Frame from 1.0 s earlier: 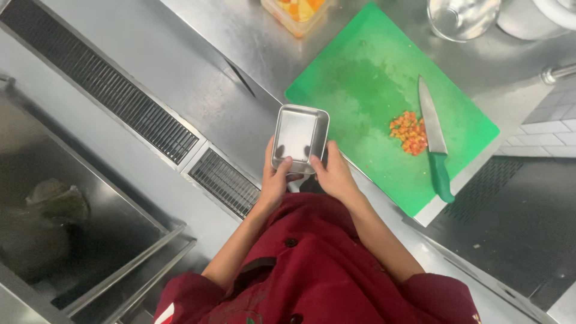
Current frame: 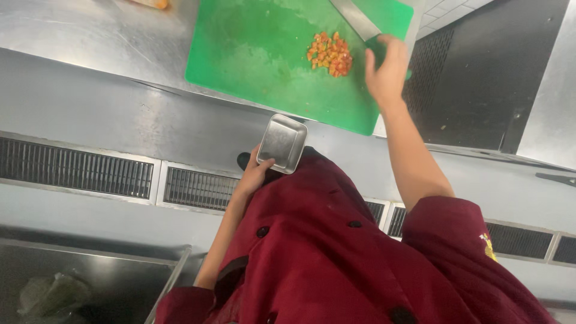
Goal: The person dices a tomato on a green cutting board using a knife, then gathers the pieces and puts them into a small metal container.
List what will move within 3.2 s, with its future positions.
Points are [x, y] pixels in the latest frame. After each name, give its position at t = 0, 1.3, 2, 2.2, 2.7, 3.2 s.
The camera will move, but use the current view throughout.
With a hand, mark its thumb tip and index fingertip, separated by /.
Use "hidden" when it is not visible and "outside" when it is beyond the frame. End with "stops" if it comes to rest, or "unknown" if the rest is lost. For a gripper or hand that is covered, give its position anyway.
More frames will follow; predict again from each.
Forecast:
small rectangular metal container: [282, 143] [289, 140] [284, 145] [279, 143] [266, 148] [172, 134]
green-handled chef's knife: [367, 31] [373, 55] stops
diced tomato pieces: [329, 54] hidden [274, 142] [271, 136] [258, 144] [187, 131]
left hand: [272, 161]/[264, 141] [272, 161]/[278, 136] [267, 166]/[272, 138] [262, 167]/[268, 140] [252, 172]/[254, 146] [195, 158]/[185, 135]
right hand: [366, 57]/[377, 42] [278, 104]/[273, 97] [280, 142]/[275, 137] [274, 149]/[271, 141] [258, 150]/[252, 144] [184, 132]/[173, 127]

